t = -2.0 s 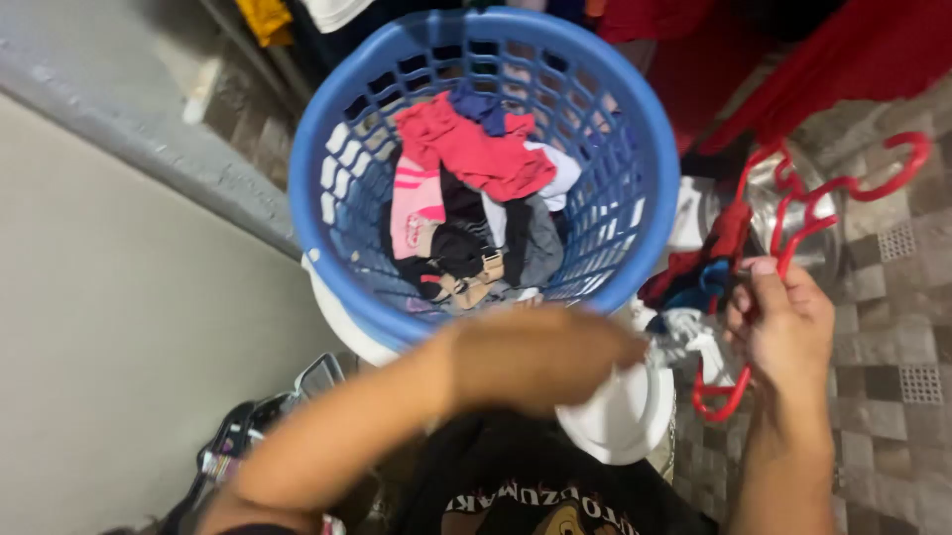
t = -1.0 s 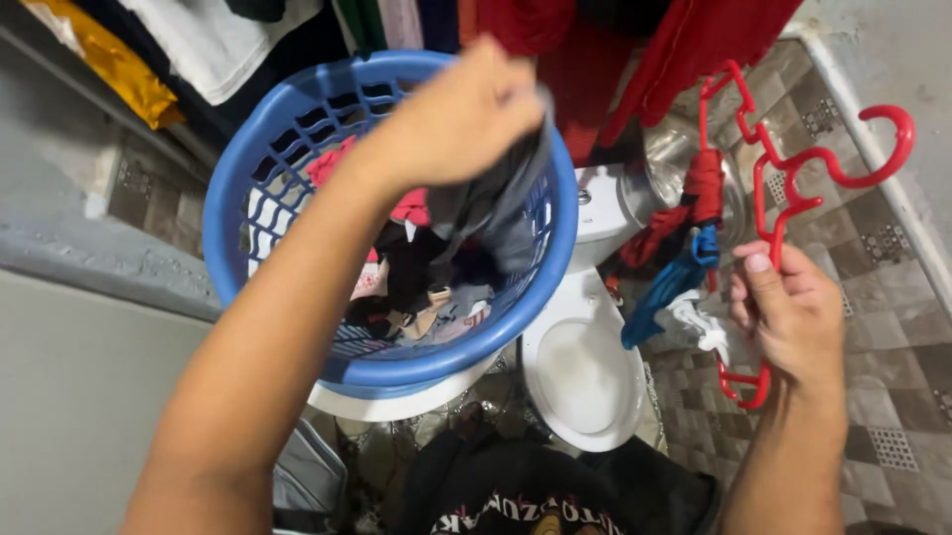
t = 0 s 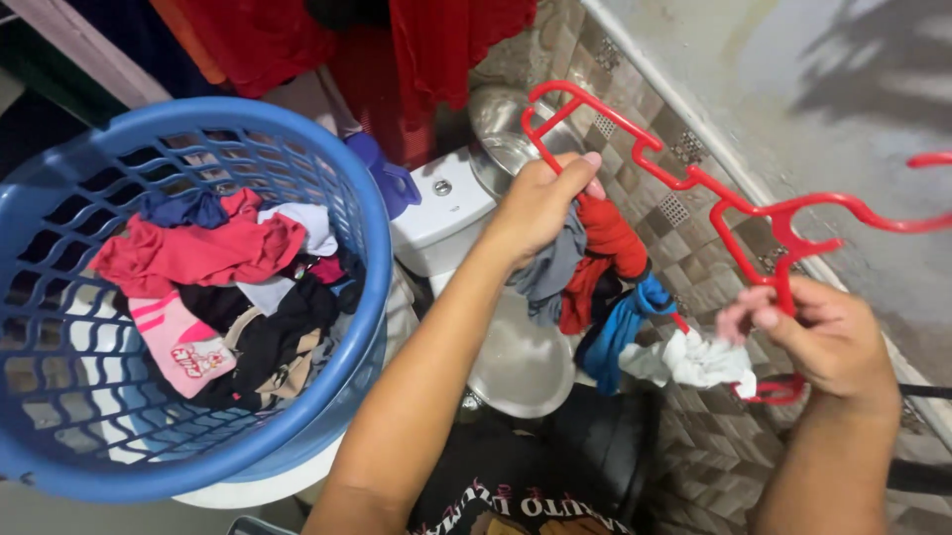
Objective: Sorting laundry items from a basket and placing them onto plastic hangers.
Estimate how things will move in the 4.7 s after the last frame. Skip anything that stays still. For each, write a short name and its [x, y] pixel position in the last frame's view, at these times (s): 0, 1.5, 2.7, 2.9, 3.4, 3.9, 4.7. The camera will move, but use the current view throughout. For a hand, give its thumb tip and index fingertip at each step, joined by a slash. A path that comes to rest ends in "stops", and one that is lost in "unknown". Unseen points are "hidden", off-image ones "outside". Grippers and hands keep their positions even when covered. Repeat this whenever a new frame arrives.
red plastic hanger with tied garments: [729, 238] [672, 242] [694, 226] [697, 220] [643, 227] [647, 231] [615, 256]
dark gray underwear: [547, 267] [526, 264] [525, 264] [538, 262] [521, 260] [545, 262] [533, 265]
left hand: [597, 163]/[602, 198] [552, 208]/[559, 171] [499, 274]/[504, 224] [488, 258]/[485, 218] [499, 219]/[515, 210] [536, 257]/[539, 193] [533, 239]/[518, 218]
right hand: [762, 317]/[749, 300] [560, 273]/[559, 254] [586, 259]/[590, 265] [585, 247]/[587, 254] [545, 291]/[545, 272] [553, 259]/[554, 254] [527, 276]/[530, 256]

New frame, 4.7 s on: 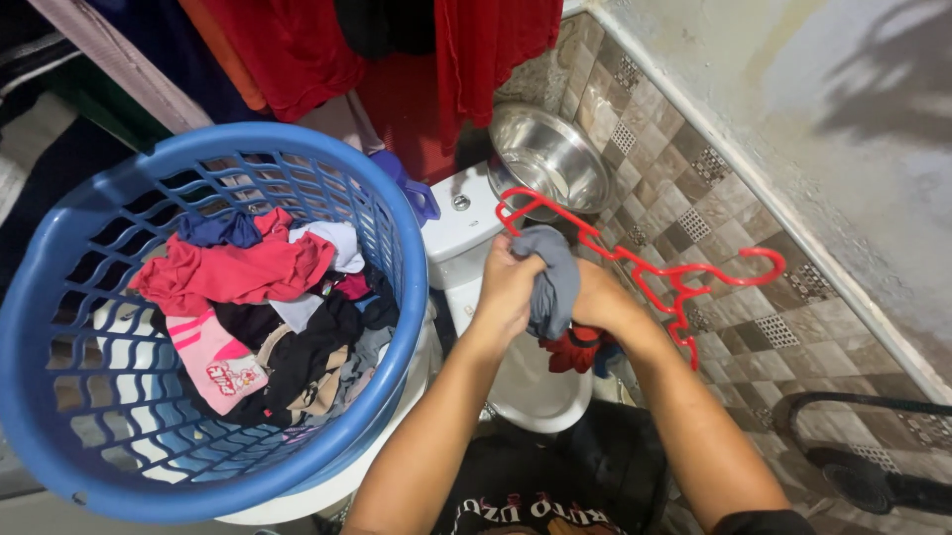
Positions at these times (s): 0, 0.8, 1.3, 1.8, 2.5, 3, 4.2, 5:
red plastic hanger with tied garments: [632, 272] [638, 262] [614, 247] [599, 252] [584, 246] [602, 241] [618, 231] [634, 212]
dark gray underwear: [550, 282] [542, 245] [528, 269] [532, 290] [524, 285] [543, 250] [553, 238] [561, 241]
left hand: [550, 256]/[534, 235] [545, 251]/[521, 216] [514, 265]/[496, 222] [542, 281]/[536, 229] [514, 228]/[513, 225] [546, 249]/[527, 244] [553, 241]/[526, 229] [539, 283]/[520, 264]
right hand: [543, 293]/[546, 272] [553, 264]/[543, 257] [541, 282]/[541, 288] [527, 287]/[518, 284] [562, 272]/[527, 263] [570, 256]/[539, 250] [582, 238]/[550, 231] [597, 217]/[580, 203]

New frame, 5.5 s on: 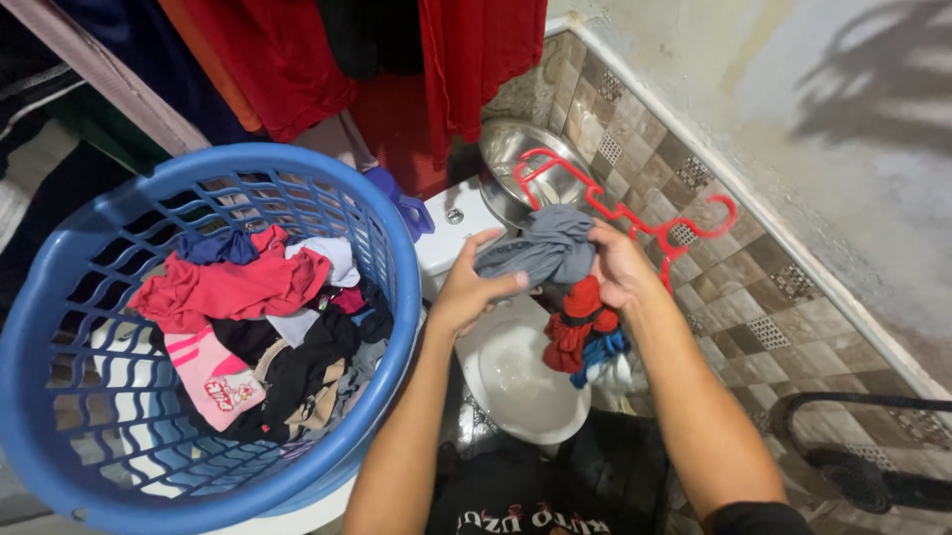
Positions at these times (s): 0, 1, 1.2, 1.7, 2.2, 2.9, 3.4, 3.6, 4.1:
red plastic hanger with tied garments: [625, 220] [647, 229] [648, 224] [656, 233] [651, 250] [659, 283] [667, 291] [678, 296] [690, 248]
dark gray underwear: [543, 250] [579, 239] [572, 253] [557, 255] [541, 270] [548, 295] [560, 287] [565, 283] [583, 271]
left hand: [509, 268]/[501, 239] [556, 268]/[562, 241] [521, 279]/[531, 260] [506, 261]/[503, 234] [508, 298]/[492, 278] [519, 317]/[511, 301] [614, 284]/[636, 253] [632, 284]/[640, 275] [650, 211]/[648, 212]
right hand: [584, 233]/[563, 217] [600, 221]/[581, 215] [611, 233]/[594, 220] [607, 240]/[592, 230] [599, 262]/[578, 249] [583, 300]/[576, 281] [587, 299]/[573, 276] [607, 307]/[599, 293] [753, 338]/[762, 325]

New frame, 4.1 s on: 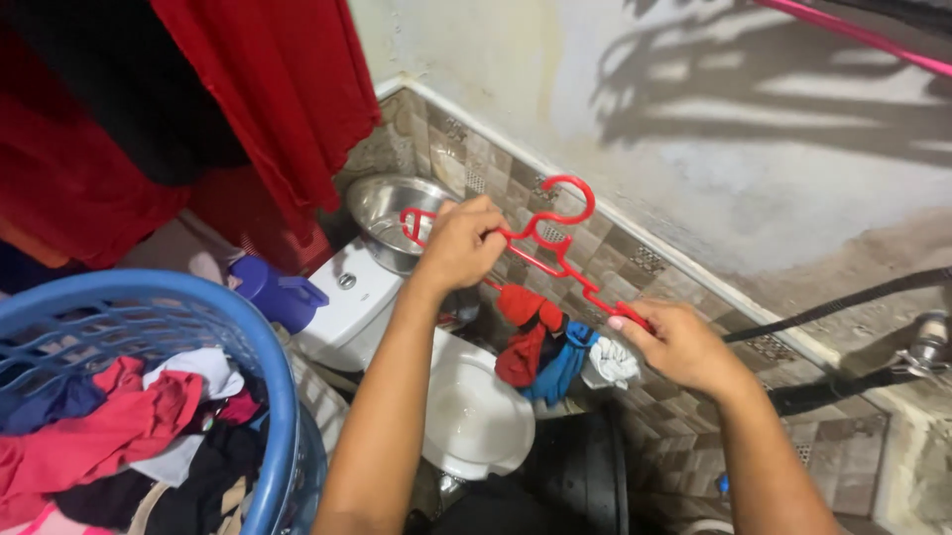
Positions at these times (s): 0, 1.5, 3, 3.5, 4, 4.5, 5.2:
red plastic hanger with tied garments: [538, 260] outside outside outside hidden hidden hidden
dark gray underwear: [461, 305] [504, 25] outside outside hidden hidden hidden
left hand: [500, 236]/[500, 237] [525, 142]/[519, 109] outside outside [611, 194]/[615, 176] [745, 160]/[753, 147] [685, 161]/[692, 149]
right hand: [619, 319]/[625, 305] [730, 43]/[701, 60] outside outside [764, 242]/[758, 230] outside outside

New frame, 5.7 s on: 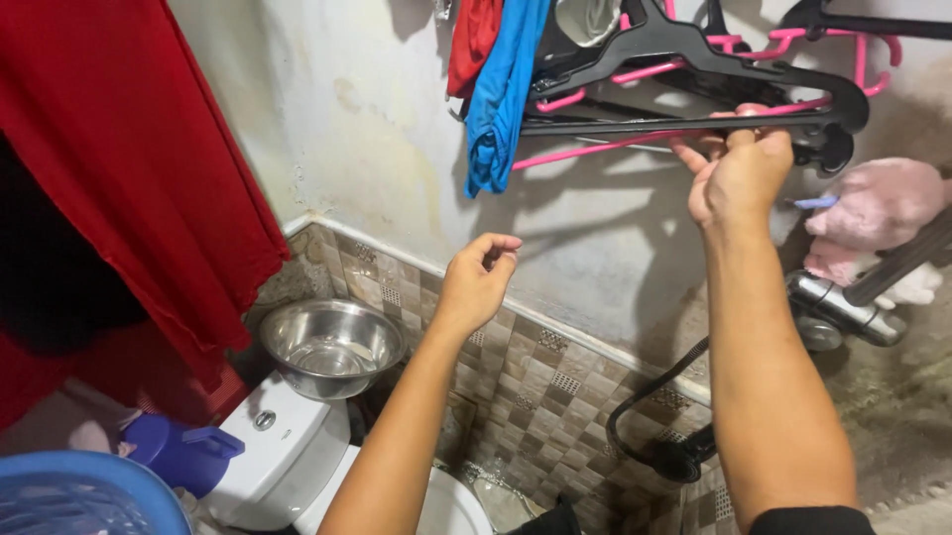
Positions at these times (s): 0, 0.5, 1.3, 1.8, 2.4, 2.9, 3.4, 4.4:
pink plastic hanger: [692, 86] [704, 110] [709, 89] [684, 65] [693, 34] [655, 87] [470, 330] [166, 453]
black plastic hanger: [672, 71] [693, 91] [683, 71] [670, 56] [690, 26] [719, 82] [667, 78] hidden
left hand: [511, 253]/[516, 245] [503, 252]/[510, 243] [503, 143]/[502, 133] [497, 146]/[487, 124] [506, 140]/[497, 120] [502, 241]/[492, 231] [370, 378]/[364, 366] outside
right hand: [741, 109]/[748, 104] [773, 132]/[783, 124] [743, 129]/[748, 118] [749, 92]/[774, 68] [765, 47]/[788, 17] [711, 122]/[708, 109] [521, 352]/[514, 345] [272, 443]/[265, 418]

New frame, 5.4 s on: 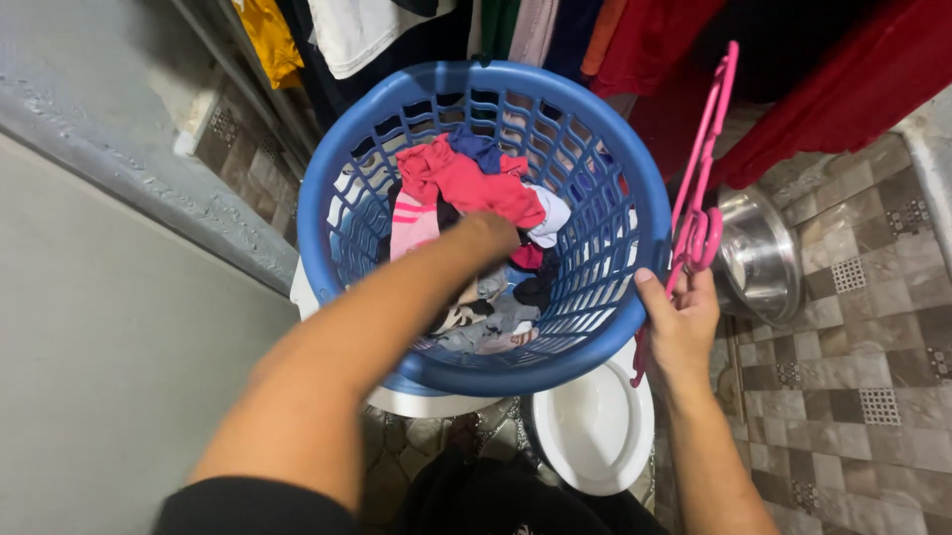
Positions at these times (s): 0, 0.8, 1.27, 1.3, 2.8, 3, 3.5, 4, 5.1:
pink plastic hanger: [695, 215] [720, 215] [775, 241] [770, 242] [916, 318] outside [894, 422] [919, 451] [884, 459]
light gray underwear: [494, 278] [481, 230] [592, 309] [590, 317] [941, 279] [932, 385] [885, 427] [863, 479] [835, 425]
left hand: [489, 258]/[494, 253] [496, 288]/[499, 279] [534, 228]/[519, 208] [539, 217]/[521, 199] outside outside [823, 327]/[803, 337] [830, 462]/[828, 430] [775, 345]/[780, 321]
right hand: [645, 273]/[669, 240] [673, 284]/[690, 260] [719, 298]/[737, 289] [717, 298]/[735, 290] [832, 341]/[815, 354] outside/[937, 377] [834, 457]/[860, 428] [881, 441]/[878, 437] [834, 454]/[832, 449]

